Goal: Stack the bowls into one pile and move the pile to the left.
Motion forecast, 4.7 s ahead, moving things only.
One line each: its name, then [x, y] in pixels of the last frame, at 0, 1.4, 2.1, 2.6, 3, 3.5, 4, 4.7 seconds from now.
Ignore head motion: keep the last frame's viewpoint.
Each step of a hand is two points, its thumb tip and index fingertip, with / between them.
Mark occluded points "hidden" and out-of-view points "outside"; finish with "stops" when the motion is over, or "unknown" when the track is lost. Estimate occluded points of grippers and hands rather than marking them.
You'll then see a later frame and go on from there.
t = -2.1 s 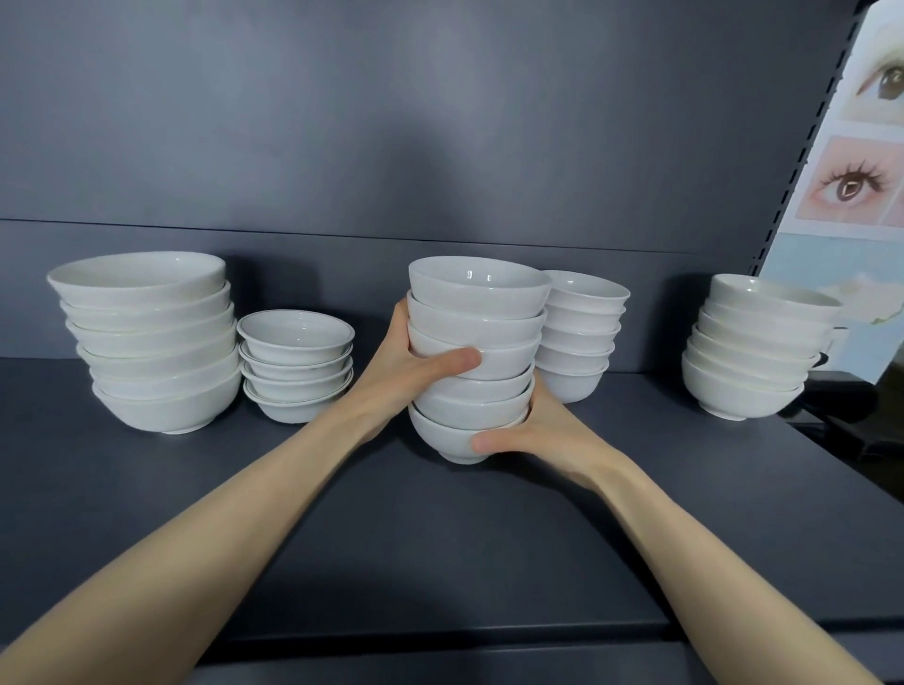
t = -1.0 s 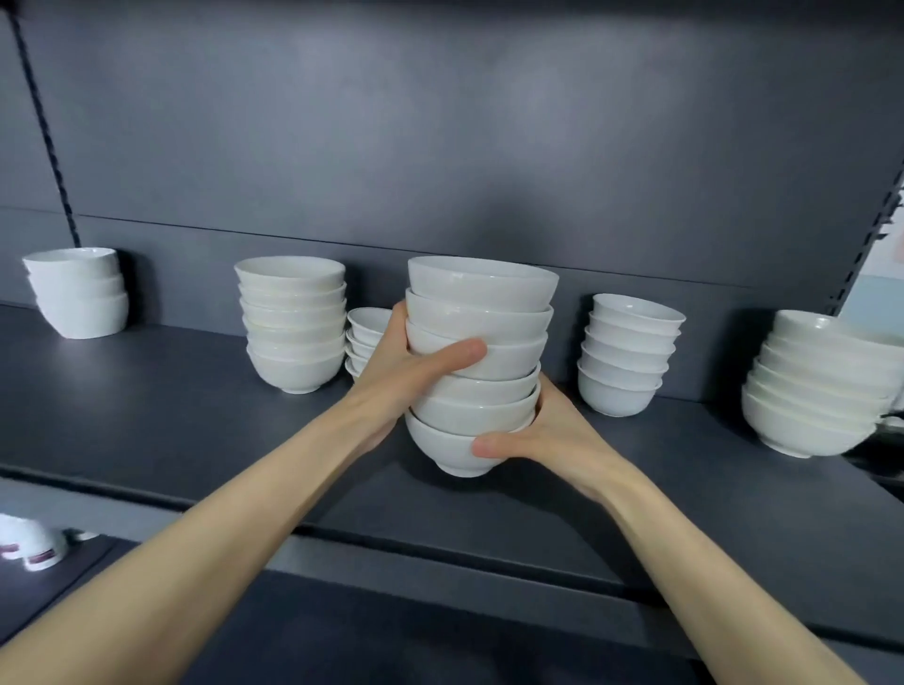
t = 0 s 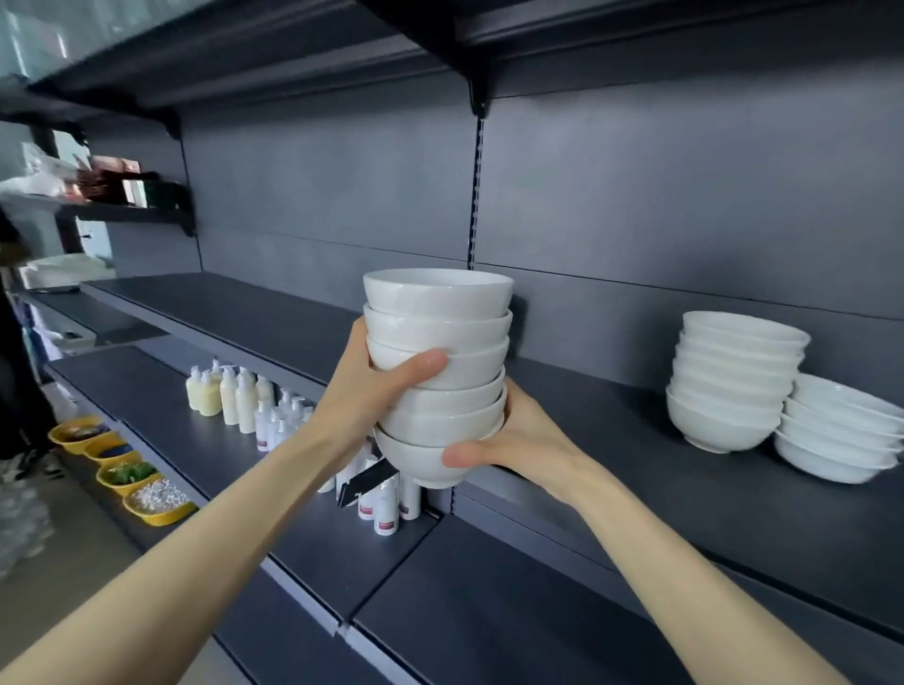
stack of bluish-white bowls: [438, 377] [193, 253] [203, 238] [195, 240] [189, 241] [191, 245] [199, 246] [204, 248]
left hand: [445, 359]/[413, 309] [174, 239]/[194, 226] [193, 227]/[206, 218] [178, 227]/[204, 223] [175, 230]/[197, 225] [178, 236]/[198, 230] [186, 240]/[208, 231] [184, 245]/[209, 236]
right hand: [449, 463]/[444, 374] [188, 286]/[199, 256] [200, 262]/[198, 235] [188, 262]/[195, 240] [182, 261]/[188, 240] [183, 265]/[192, 245] [190, 268]/[196, 247] [195, 264]/[213, 254]

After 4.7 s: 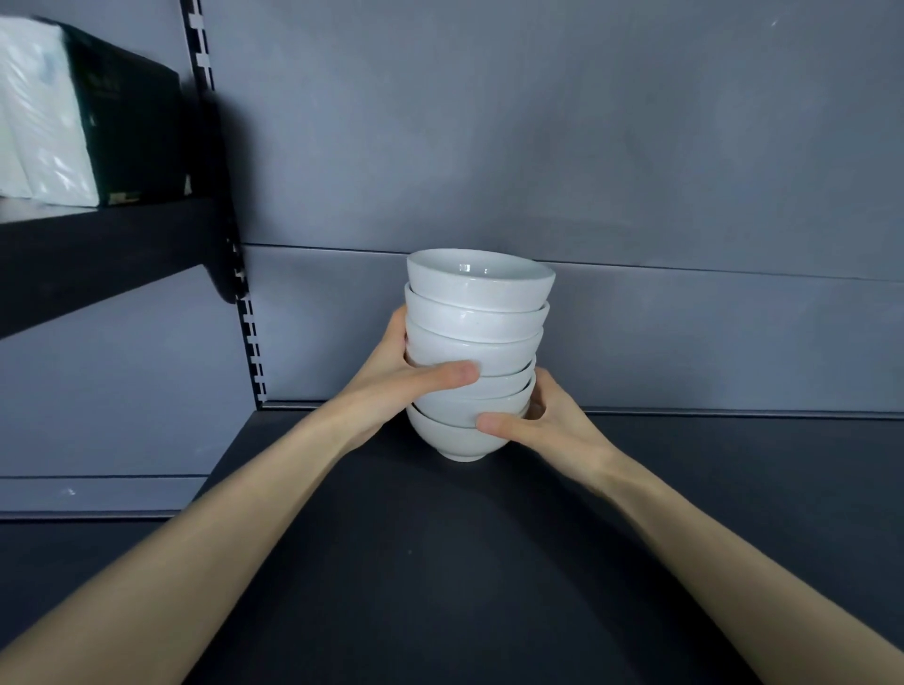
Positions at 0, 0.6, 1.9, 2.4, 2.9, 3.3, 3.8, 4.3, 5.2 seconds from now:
left hand: [475, 374]/[446, 304] [469, 367]/[441, 304] [479, 370]/[439, 299] [429, 388]/[379, 332] [607, 509]/[589, 431] outside outside outside outside
right hand: [477, 425]/[493, 366] [469, 421]/[490, 354] [476, 439]/[494, 363] [487, 445]/[502, 369] [719, 487]/[718, 419] outside outside outside outside

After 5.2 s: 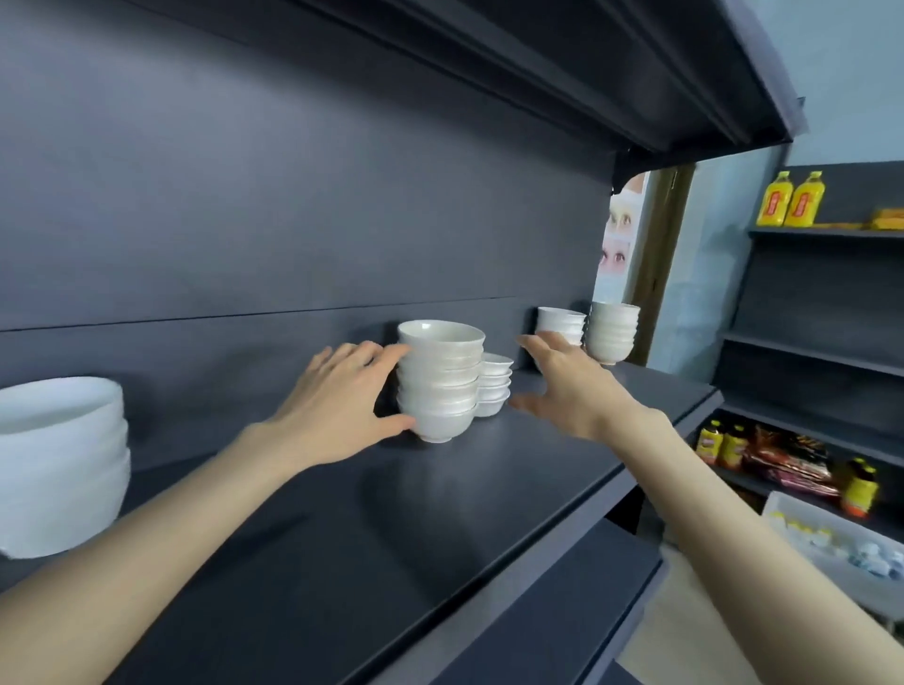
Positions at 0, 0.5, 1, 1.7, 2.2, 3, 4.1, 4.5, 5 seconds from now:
stack of cream-white bowls: [439, 380] [439, 380] [439, 377] [417, 388] [403, 391] [404, 389] [261, 426] hidden hidden
left hand: [422, 409]/[408, 333] [437, 405]/[391, 344] [457, 409]/[410, 361] [443, 421]/[394, 376] [433, 433]/[378, 391] [439, 432]/[381, 388] [346, 516]/[291, 441] unknown
right hand: [505, 393]/[516, 331] [461, 361]/[479, 306] [467, 359]/[461, 311] [445, 371]/[439, 316] [432, 380]/[420, 338] [434, 380]/[420, 340] [309, 405]/[290, 336] unknown

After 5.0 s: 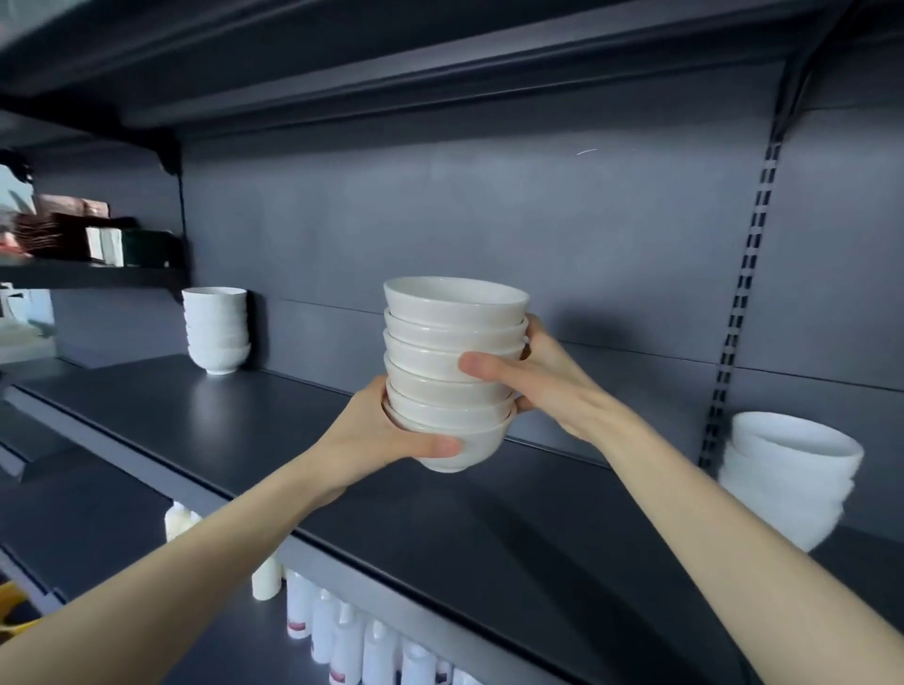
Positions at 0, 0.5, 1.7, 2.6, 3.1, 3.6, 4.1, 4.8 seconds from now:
stack of cream-white bowls: [452, 373] [304, 323] [209, 317] [199, 320] stops
left hand: [461, 450]/[453, 379] [323, 377]/[331, 335] [240, 367]/[256, 336] [231, 369]/[243, 344] [232, 366]/[237, 339] [233, 366]/[242, 339] [229, 366]/[249, 342] [256, 352]/[282, 331]
right hand: [457, 358]/[487, 312] [323, 318]/[351, 292] [243, 325]/[266, 309] [230, 335]/[272, 317] [235, 337]/[277, 318] [232, 335]/[278, 320] [231, 337]/[279, 321] [311, 364]/[345, 343]

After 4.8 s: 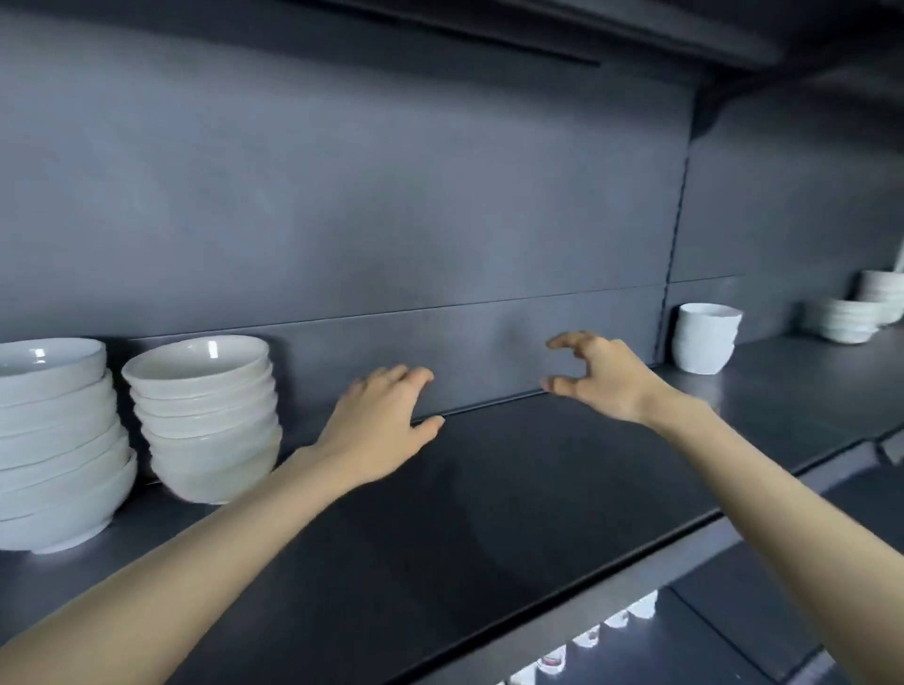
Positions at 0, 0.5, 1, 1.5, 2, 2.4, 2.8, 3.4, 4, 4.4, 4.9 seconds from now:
left hand: [447, 404]/[435, 362] [841, 380]/[812, 311] outside outside outside outside outside outside outside outside outside
right hand: [543, 381]/[546, 343] outside outside outside outside outside outside outside outside outside outside

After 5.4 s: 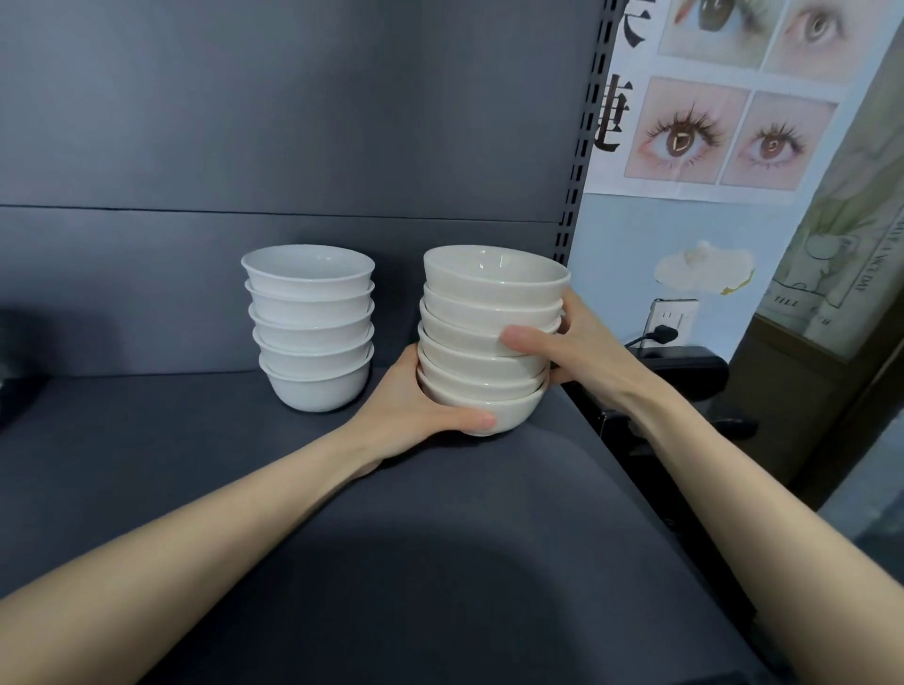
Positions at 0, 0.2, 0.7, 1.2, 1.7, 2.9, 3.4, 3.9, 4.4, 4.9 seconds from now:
stack of cream-white bowls: [489, 339] [489, 339] [321, 384] hidden hidden hidden hidden hidden hidden hidden
left hand: [495, 428]/[461, 345] [498, 443]/[456, 349] [333, 546]/[297, 390] outside unknown
right hand: [502, 338]/[515, 293] [500, 334]/[523, 284] [289, 423]/[339, 291] unknown

